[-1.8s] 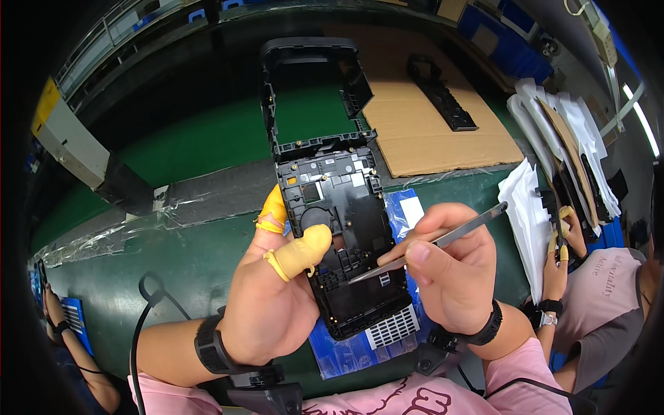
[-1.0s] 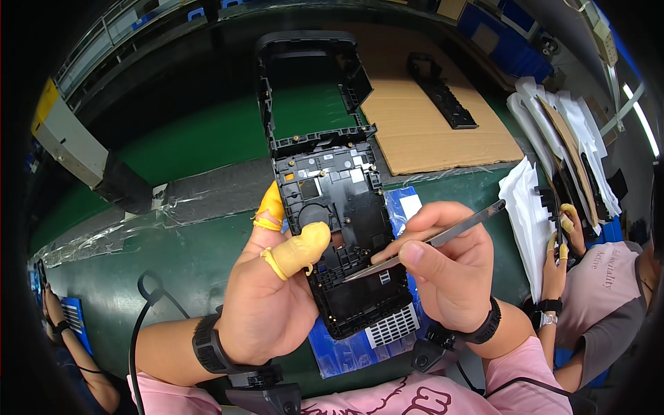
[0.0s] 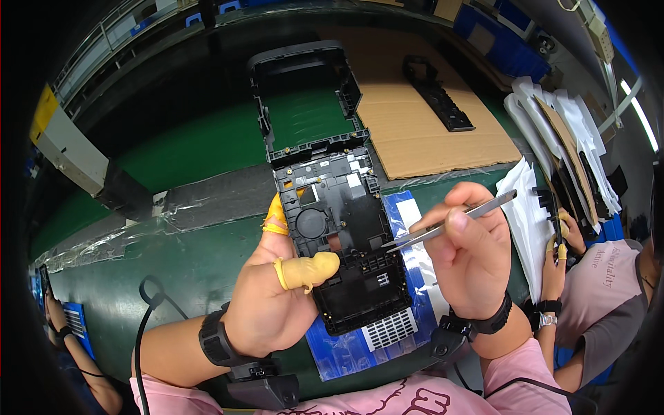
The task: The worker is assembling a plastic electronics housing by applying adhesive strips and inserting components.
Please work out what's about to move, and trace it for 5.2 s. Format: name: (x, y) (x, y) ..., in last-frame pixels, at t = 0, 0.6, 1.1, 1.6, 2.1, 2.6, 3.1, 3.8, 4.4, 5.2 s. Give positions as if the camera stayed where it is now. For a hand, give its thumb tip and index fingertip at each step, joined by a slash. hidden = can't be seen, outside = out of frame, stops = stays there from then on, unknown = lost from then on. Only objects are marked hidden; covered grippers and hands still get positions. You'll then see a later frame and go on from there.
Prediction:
metal tweezers: (451, 222) (481, 193) (467, 198) (463, 197) (406, 199) (411, 198) (424, 220) (424, 227) (424, 227) (411, 204)
black plastic housing: (327, 195) (328, 163) (161, 137) stops
black plastic housing: (438, 93) (438, 93) (438, 93) (411, 79) (275, 137) (272, 132) (330, 176) (361, 185) (362, 183) (267, 114)
left hand: (339, 270)/(317, 180) (307, 161)/(320, 141) (416, 93)/(394, 84) (398, 74)/(395, 75) (222, 157)/(235, 144) (236, 156)/(239, 125) (304, 199)/(307, 167) (330, 224)/(325, 179) (331, 223)/(327, 179) (244, 178)/(227, 111)
right hand: (454, 217)/(450, 195) (481, 186)/(476, 170) (470, 186)/(463, 174) (465, 190)/(457, 185) (387, 203)/(387, 193) (390, 203)/(393, 190) (409, 224)/(409, 201) (408, 230)/(406, 203) (410, 227)/(409, 201) (394, 206)/(392, 191)

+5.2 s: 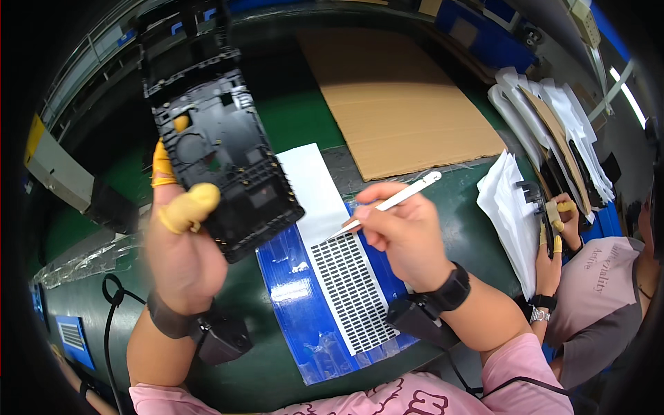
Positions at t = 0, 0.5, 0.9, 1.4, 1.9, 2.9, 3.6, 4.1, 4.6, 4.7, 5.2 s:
metal tweezers: (382, 206) (372, 208) (384, 205) (390, 225) (389, 228) (418, 204) (182, 355) (138, 352) (445, 190) (431, 179) (412, 186)
black plastic housing: (210, 135) (178, 148) (224, 164) (297, 215) (288, 220) (281, 188) (56, 168) (56, 168) (147, 152) (135, 146) (122, 154)
left hand: (205, 194)/(191, 128) (124, 170)/(155, 140) (200, 163)/(214, 149) (277, 211)/(302, 193) (280, 217)/(305, 194) (285, 213)/(276, 163) (420, 178)/(423, 158) (517, 299)/(495, 295) (187, 180)/(185, 173) (180, 180)/(176, 167) unknown
right hand: (363, 210)/(361, 194) (350, 212)/(349, 200) (363, 213)/(361, 195) (374, 228)/(372, 203) (374, 232)/(370, 208) (416, 198)/(408, 179) (133, 396)/(117, 344) (112, 374)/(106, 346) (436, 183)/(433, 168) (422, 175)/(421, 166) (412, 181)/(406, 176)

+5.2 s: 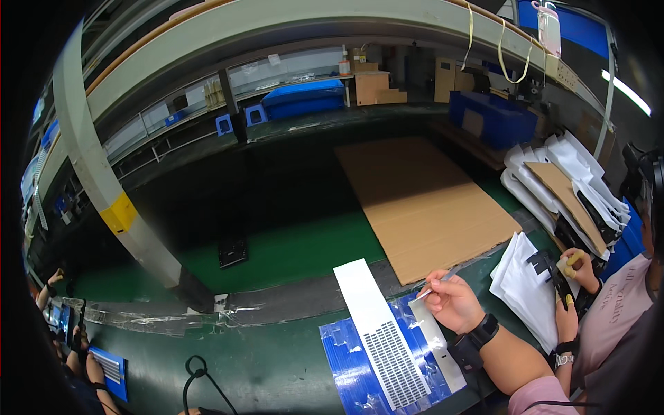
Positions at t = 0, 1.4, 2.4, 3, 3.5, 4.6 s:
metal tweezers: (436, 285) (416, 303) (417, 302) (434, 297) (473, 299) hidden
black plastic housing: (555, 276) (555, 276) (555, 276) (555, 276) (468, 202) (356, 294)
left hand: outside (358, 364)/(342, 305) (353, 366)/(341, 310) (373, 223)/(370, 215) (442, 195)/(438, 203) (346, 311)/(340, 281)
right hand: (436, 281)/(431, 279) (399, 310)/(400, 304) (409, 303)/(407, 296) (436, 293)/(428, 289) (483, 311)/(463, 306) (477, 274)/(464, 265)

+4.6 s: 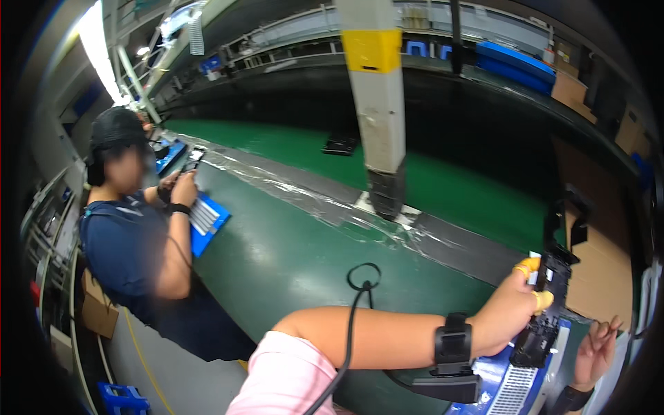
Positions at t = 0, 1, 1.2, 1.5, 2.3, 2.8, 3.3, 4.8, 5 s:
metal tweezers: hidden (575, 338) (576, 338) (576, 338) (595, 322) (558, 320) (558, 323) (571, 335) (572, 335)
black plastic housing: (552, 285) (557, 298) (557, 298) (555, 298) (551, 269) (526, 235) (532, 247) (550, 307) (550, 308)
left hand: (548, 298)/(546, 264) (553, 310)/(548, 283) (555, 308)/(548, 282) (551, 306)/(546, 280) (538, 316)/(537, 245) (509, 215)/(518, 212) (520, 231)/(528, 225) (549, 296)/(548, 290) (548, 297)/(548, 291)
right hand: (612, 331)/(612, 316) (568, 338)/(575, 323) (569, 337)/(576, 320) (569, 337)/(576, 319) (593, 320)/(596, 307) (548, 317)/(551, 309) (547, 320)/(549, 313) (567, 329)/(572, 316) (567, 329)/(572, 317)

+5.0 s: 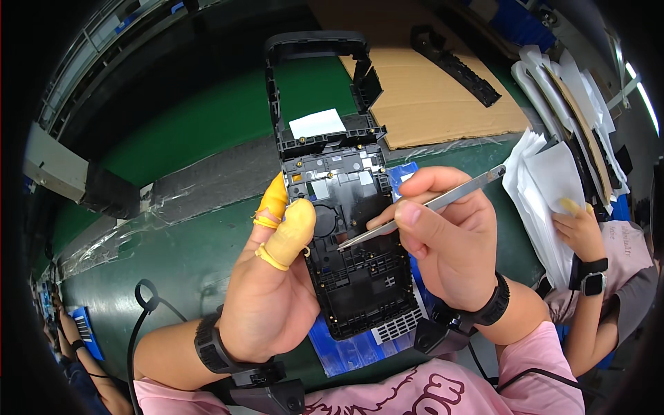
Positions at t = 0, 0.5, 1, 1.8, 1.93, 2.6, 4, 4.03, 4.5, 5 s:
metal tweezers: (423, 209) (434, 194) (470, 162) (461, 158) (429, 171) (419, 180) (421, 220) stops
black plastic housing: (455, 67) (455, 67) (455, 67) (362, 38) (302, 98) (258, 154) (330, 179) stops
left hand: (296, 192)/(325, 166) (323, 219)/(315, 166) (320, 37)/(293, 25) (344, 30)/(350, 31) (266, 89)/(282, 80) (225, 160)/(232, 135) (309, 215)/(309, 171) stops
right hand: (405, 205)/(405, 180) (426, 189)/(421, 170) (459, 156)/(449, 145) (446, 159)/(434, 153) (410, 175)/(404, 168) (394, 187)/(394, 177) (403, 227)/(395, 202) (402, 227)/(394, 202) (402, 222)/(395, 194) (403, 222)/(394, 195)

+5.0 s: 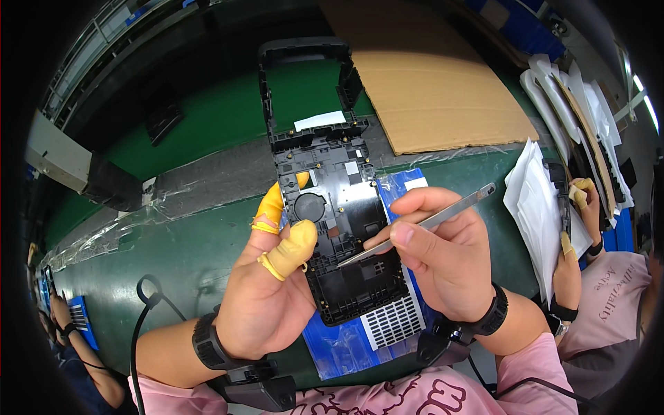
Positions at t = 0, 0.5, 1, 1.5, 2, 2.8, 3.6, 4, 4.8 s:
metal tweezers: (418, 227) (421, 228) (422, 192) (422, 194) (440, 228) (427, 222) (431, 224) (449, 190) (423, 192)
black plastic housing: (330, 187) (331, 187) (251, 122) (266, 139) (346, 195) (344, 197) (343, 207) (249, 86) (249, 86)
left hand: (307, 222)/(310, 174) (321, 235)/(312, 175) (214, 165)/(218, 118) (213, 153)/(228, 127) (310, 229)/(313, 179) (312, 234)/(319, 186) (326, 234)/(326, 194) (187, 90)/(189, 81) (264, 228)/(269, 204)
right hand: (402, 231)/(395, 202) (395, 234)/(391, 204) (396, 197)/(395, 181) (400, 198)/(398, 180) (422, 231)/(416, 199) (412, 219)/(405, 195) (425, 217)/(416, 196) (438, 182)/(429, 170) (400, 199)/(397, 188)

